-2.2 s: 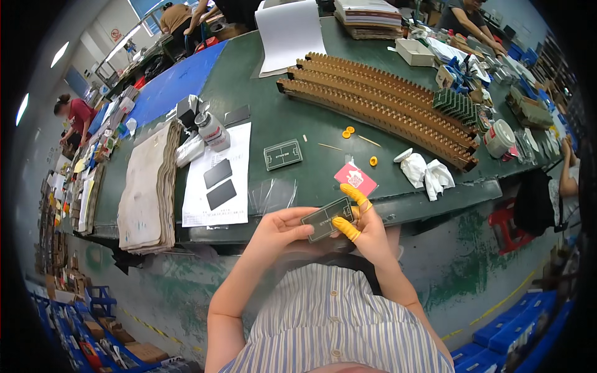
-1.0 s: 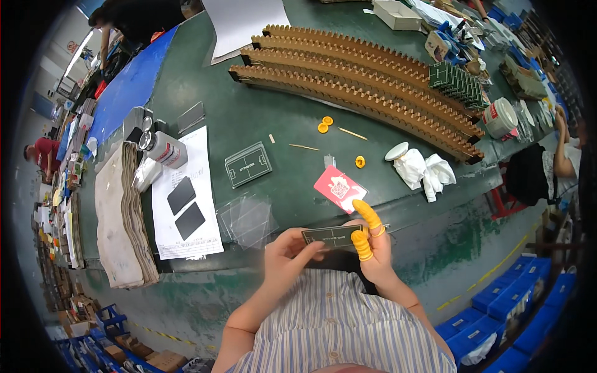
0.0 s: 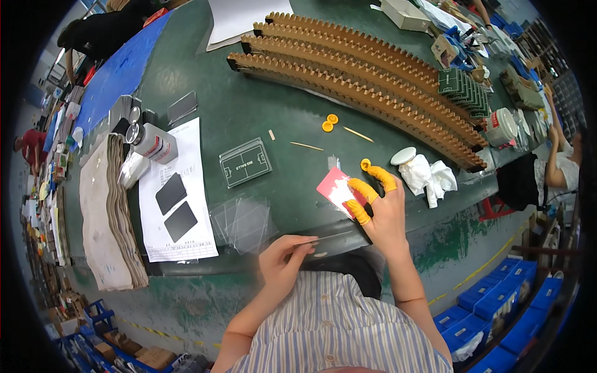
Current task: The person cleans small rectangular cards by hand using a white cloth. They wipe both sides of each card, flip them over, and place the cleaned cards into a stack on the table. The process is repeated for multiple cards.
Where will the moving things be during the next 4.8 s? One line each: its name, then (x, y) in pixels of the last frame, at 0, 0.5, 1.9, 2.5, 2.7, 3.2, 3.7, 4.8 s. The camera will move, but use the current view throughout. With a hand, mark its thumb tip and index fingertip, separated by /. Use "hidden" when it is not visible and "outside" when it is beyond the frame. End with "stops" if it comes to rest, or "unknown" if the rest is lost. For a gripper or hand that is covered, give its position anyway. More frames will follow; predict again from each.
left hand: (305, 246)/(307, 239) (308, 248)/(309, 241) (319, 254)/(323, 247) (320, 255)/(323, 249) (316, 254)/(318, 244) (317, 257)/(322, 251) (319, 257)/(316, 256) (316, 258)/(319, 254)
right hand: (352, 203)/(357, 185) (351, 202)/(356, 184) (335, 266)/(345, 254) (332, 270)/(343, 258) (338, 264)/(348, 253) (339, 263)/(343, 253) (342, 260)/(346, 251) (342, 257)/(345, 246)

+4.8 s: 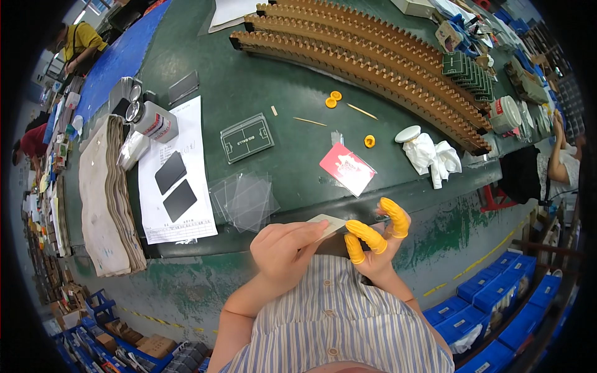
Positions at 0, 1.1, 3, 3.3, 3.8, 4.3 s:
green soccer-pitch card with pale back: (326, 226) (311, 229) (315, 228) stops
left hand: (319, 235)/(322, 230) (305, 231)/(292, 229) (311, 233)/(307, 231) (310, 233)/(305, 233) (312, 238)/(310, 239) (314, 240)/(311, 240)
right hand: (345, 235)/(349, 223) (342, 184)/(352, 161) (359, 185)/(369, 167) (361, 222)/(374, 198) (338, 252)/(339, 237) (342, 249)/(344, 235)

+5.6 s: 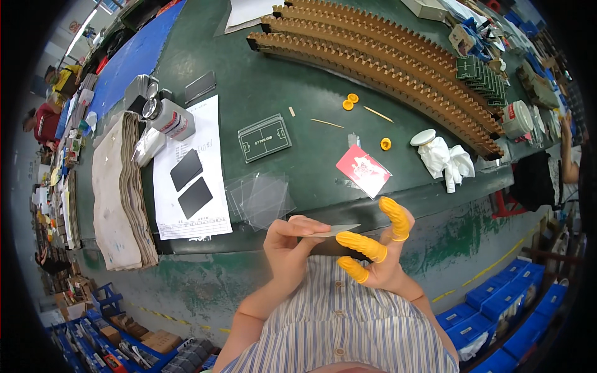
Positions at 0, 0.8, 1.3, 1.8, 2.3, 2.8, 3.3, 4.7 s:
left hand: (321, 235)/(305, 233) (320, 235)/(303, 236) (316, 236)/(299, 237) (311, 235)/(294, 238) (308, 233)/(292, 234) (306, 235)/(290, 235) (304, 238)/(289, 236) unknown
right hand: (338, 261)/(340, 236) (337, 259)/(337, 235) (332, 265)/(330, 241) (335, 264)/(336, 243) (329, 259)/(326, 239) (332, 257)/(330, 238) (334, 255)/(334, 235) (329, 260)/(328, 242)

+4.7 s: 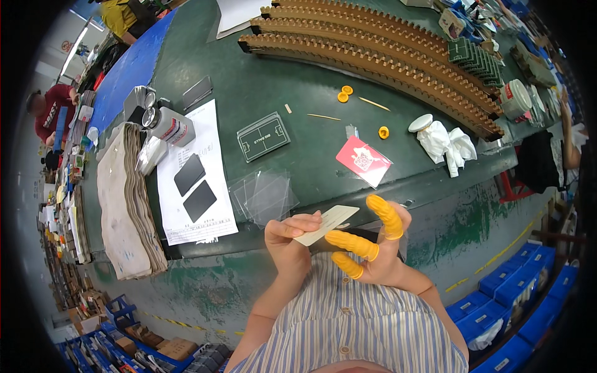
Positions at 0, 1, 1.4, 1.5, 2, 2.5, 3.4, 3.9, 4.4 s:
right hand: (334, 252)/(331, 234) (338, 246)/(336, 227) (342, 240)/(341, 221) (343, 239)/(342, 221) (349, 233)/(349, 215) (353, 230)/(355, 212) (362, 233)/(361, 218) (361, 229)/(360, 217) (366, 225)/(365, 214)

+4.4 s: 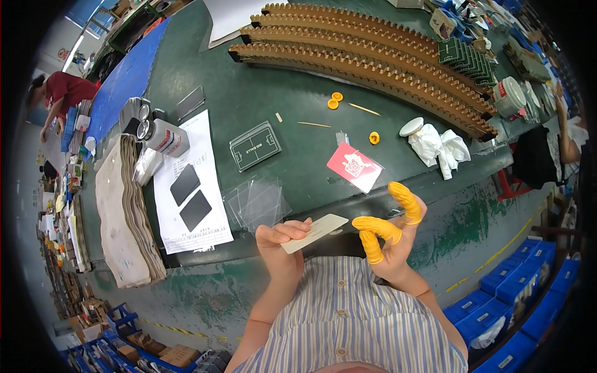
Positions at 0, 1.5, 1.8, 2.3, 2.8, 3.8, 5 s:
green soccer-pitch card with pale back: (315, 232) (316, 232) (312, 232) (308, 230) (304, 231) stops
left hand: (297, 236)/(281, 239) (298, 237)/(282, 238) (294, 236)/(278, 238) (287, 234)/(273, 238) (283, 236)/(269, 238) (277, 239)/(270, 245) (281, 237)/(268, 240)
right hand: (357, 231)/(357, 220) (329, 255)/(323, 238) (333, 247)/(329, 228) (336, 246)/(332, 225) (341, 239)/(340, 218) stops

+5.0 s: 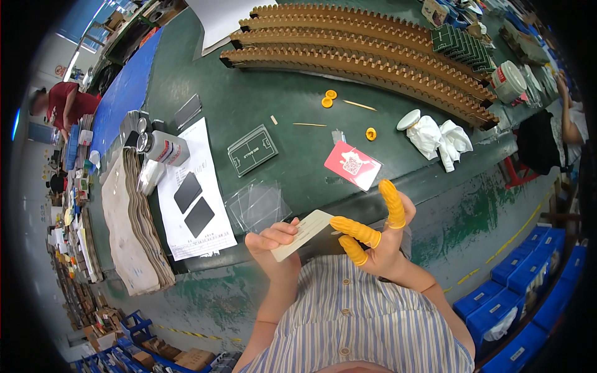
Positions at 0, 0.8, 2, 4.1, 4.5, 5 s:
green soccer-pitch card with pale back: (302, 234) (299, 231) (298, 231) (319, 237) stops
left hand: (281, 240)/(269, 243) (279, 237)/(278, 229) (275, 238)/(275, 232) (312, 250)/(320, 239) (311, 249)/(307, 246) (312, 243)/(294, 247)
right hand: (342, 238)/(337, 219) (344, 243)/(338, 222) (338, 250)/(336, 227) (348, 255)/(341, 250) (356, 249)/(350, 242) (351, 250)/(346, 243)

